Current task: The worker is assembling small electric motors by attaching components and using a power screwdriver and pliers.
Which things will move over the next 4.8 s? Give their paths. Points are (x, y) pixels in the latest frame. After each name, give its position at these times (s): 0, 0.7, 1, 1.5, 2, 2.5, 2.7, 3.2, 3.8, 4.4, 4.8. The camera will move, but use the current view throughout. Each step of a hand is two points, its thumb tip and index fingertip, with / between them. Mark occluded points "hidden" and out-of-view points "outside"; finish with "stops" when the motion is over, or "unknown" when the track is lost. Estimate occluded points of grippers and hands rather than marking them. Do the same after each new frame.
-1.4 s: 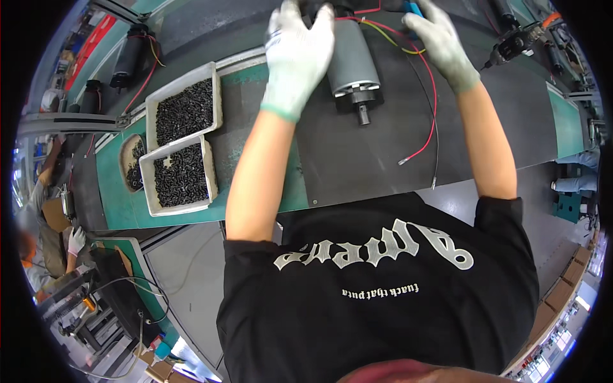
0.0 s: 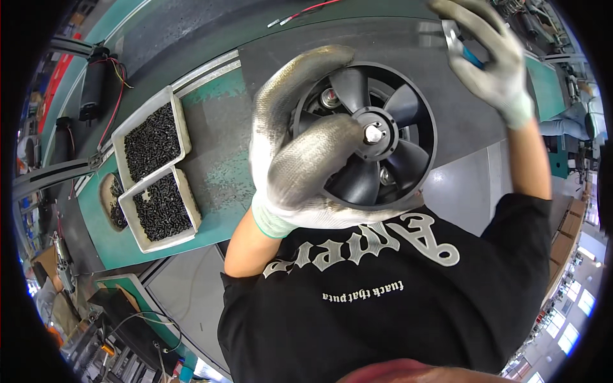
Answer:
grey cylindrical motor with wires: (369, 136) (406, 9) outside outside outside outside outside outside outside hidden hidden
grey cylindrical motor with wires: hidden outside outside outside (304, 45) (323, 61) stops
blue-handled circlip pliers: (460, 46) (436, 63) stops
pneumatic screwdriver with orange hose: (519, 22) (519, 22) (519, 22) (519, 22) (519, 22) (519, 22) (495, 11) (540, 160) (452, 130) (299, 288) (405, 176)
small black screw: hidden hidden hidden hidden hidden hidden hidden hidden hidden (220, 148) (269, 143)
left hand: (406, 201)/(369, 146) (337, 182)/(313, 129) (291, 231)/(271, 205) (265, 231)/(244, 209) (143, 140)/(130, 134) (139, 131)/(132, 122) (143, 128)/(136, 118) (146, 125)/(138, 115) (140, 133)/(135, 126) (183, 164)/(206, 127) (240, 151)/(270, 113)
right hand: (423, 44)/(404, 10) (400, 22)/(392, 12) outside outside (317, 63)/(310, 20) (529, 37)/(550, 42) (481, 17)/(472, 2) (513, 104)/(497, 20) (449, 114)/(441, 53) (525, 104)/(497, 20) (516, 64)/(496, 9)

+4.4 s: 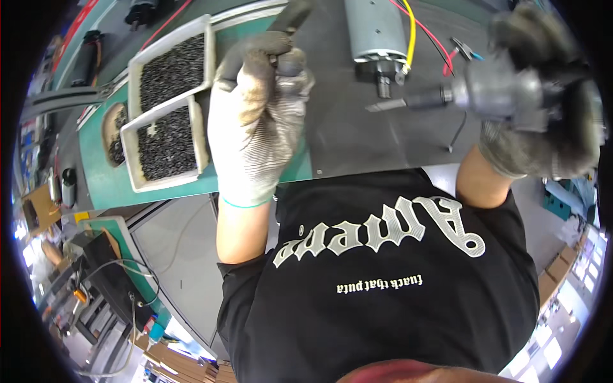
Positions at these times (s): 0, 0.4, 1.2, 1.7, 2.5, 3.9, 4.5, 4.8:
grey cylindrical motor with wires: (375, 29) (375, 29) (375, 29) (375, 29) (377, 50) (375, 28) stops
pneumatic screwdriver with orange hose: (522, 94) (526, 58) (515, 59) (512, 68) (493, 75) hidden (514, 94) (522, 92)
small black screw: (274, 59) (339, 60) (357, 63) (380, 74) (402, 86) hidden hidden hidden
left hand: (226, 65)/(263, 37) (307, 57)/(346, 33) (317, 60)/(365, 52) (365, 58)/(366, 60) (369, 88)/(381, 89) (341, 100)/(325, 97) (149, 132)/(142, 129) (146, 136)/(137, 136)
right hand: (565, 94)/(546, 27) (557, 67)/(543, 22) (539, 57)/(531, 17) (530, 58)/(528, 24) (515, 56)/(522, 29) unknown

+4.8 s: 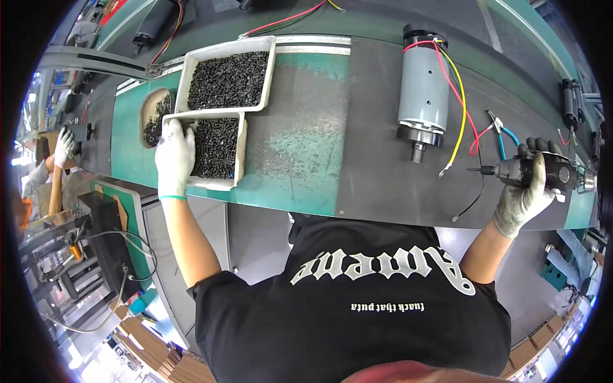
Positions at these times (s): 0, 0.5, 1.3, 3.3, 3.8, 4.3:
grey cylindrical motor with wires: (424, 88) (424, 88) (424, 88) (426, 96) (447, 101) (443, 96)
pneumatic screwdriver with orange hose: (536, 172) (519, 183) (495, 178) (518, 149) (559, 105) (559, 105)
small black screw: hidden (395, 152) (423, 176) hidden hidden hidden
left hand: (186, 126)/(177, 124) (380, 153)/(403, 148) (415, 160)/(426, 183) (425, 149)/(427, 153) (429, 157)/(416, 151) (371, 156)/(369, 148)
right hand: (538, 157)/(548, 144) (570, 195)/(572, 170) (538, 179)/(538, 145) (523, 143)/(534, 110) (538, 129)/(560, 131) (504, 144)/(512, 129)

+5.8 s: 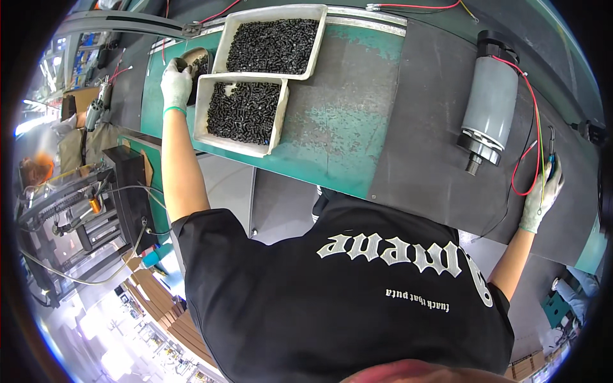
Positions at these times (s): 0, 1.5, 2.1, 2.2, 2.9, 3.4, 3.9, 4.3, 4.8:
grey cylindrical motor with wires: (490, 99) (490, 99) (495, 104) (513, 125) (532, 173) (511, 174) (545, 140) hidden hidden
blue-handled circlip pliers: (552, 153) (567, 170) (535, 97) (562, 127) (586, 220) (576, 165) (556, 175) stops
small black circlip: hidden (524, 121) (542, 149) (545, 155) (557, 182) (537, 183) hidden hidden hidden
left hand: (188, 67)/(184, 65) (516, 100)/(521, 63) (508, 45)/(473, 27) (536, 80)/(506, 26) (520, 258)/(579, 167) (508, 232)/(557, 174) (535, 218)/(588, 168) (391, 219)/(401, 198) (332, 171)/(347, 163)
right hand: (549, 163)/(557, 155) (566, 190)/(582, 122) (529, 117)/(521, 103) (554, 151)/(549, 117) (589, 233)/(602, 190) (551, 143)/(557, 108) (517, 131)/(521, 114) unknown

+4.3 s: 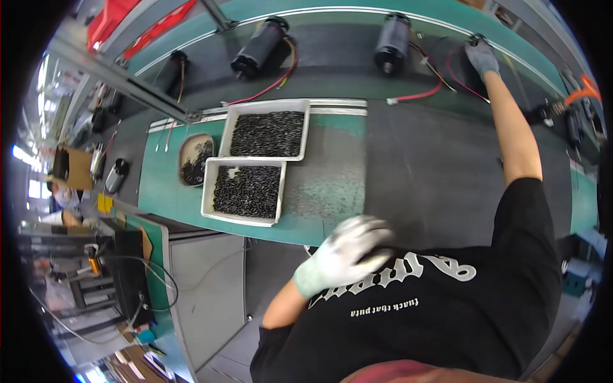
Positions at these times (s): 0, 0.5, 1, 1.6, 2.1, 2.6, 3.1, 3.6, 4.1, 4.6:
grey cylindrical motor with wires: (479, 57) (508, 75) (508, 75) (508, 75) (508, 75) (508, 75) hidden hidden hidden hidden
grey cylindrical motor with wires: (393, 43) (371, 40) (410, 134) (431, 147) stops
pneumatic screwdriver with orange hose: (543, 113) (543, 113) (543, 113) (540, 117) (552, 158) (505, 176) (503, 166) (501, 174) (504, 176) (484, 199)
small orange scrap: hidden hidden hidden hidden hidden (316, 142) (376, 178) stops
small black screw: hidden hidden hidden hidden hidden hidden hidden (417, 175) (428, 198) (436, 215)
left hand: (383, 253)/(387, 234) (333, 222)/(342, 217) (257, 124)/(246, 114) (254, 127)/(254, 112) (258, 126)/(257, 114) (316, 150)/(322, 132) (312, 150)/(317, 129) (405, 176)/(425, 166) (421, 178)/(429, 180) (435, 213)/(436, 223)
right hand: (467, 40)/(473, 42) (356, 39)/(361, 32) (415, 153)/(415, 130) (549, 119)/(552, 109) (553, 156)/(556, 118) (533, 171)/(529, 123) (551, 178)/(546, 136) (550, 172)/(548, 124) (553, 175)/(554, 125) (525, 189)/(518, 169)

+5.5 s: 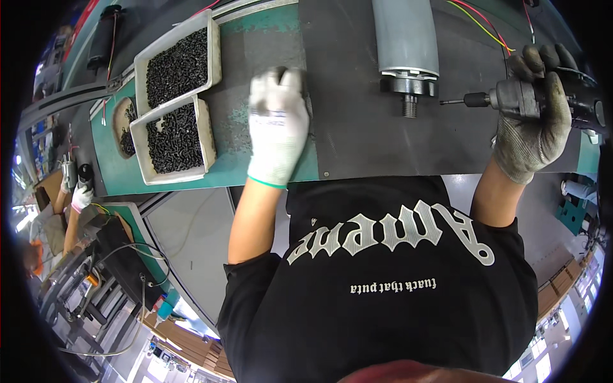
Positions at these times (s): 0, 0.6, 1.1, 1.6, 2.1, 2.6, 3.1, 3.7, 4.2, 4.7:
grey cylindrical motor with wires: (406, 38) (406, 38) (403, 59) (399, 57) (412, 61) (401, 28) (396, 27) stops
pneumatic screwdriver with orange hose: (541, 101) (534, 105) (524, 103) (511, 101) (511, 106) (535, 95) (528, 91) (532, 90) (533, 83) (553, 106)
left hand: (295, 89)/(298, 73) (367, 108)/(351, 91) (394, 104)/(415, 111) (392, 106)/(403, 104) (409, 100)/(424, 104) (432, 121)/(418, 110) (158, 132)/(147, 128) (162, 128)/(156, 119) (153, 127)/(147, 123) (359, 76)/(396, 58)
right hand: (553, 84)/(557, 55) (563, 97)/(554, 58) (551, 68)/(545, 38) (526, 60)/(537, 37) (495, 83)/(492, 48) (569, 80)/(568, 66) (534, 86)/(532, 69) (533, 77)/(536, 59) (527, 65)/(530, 46) (544, 82)/(550, 44)

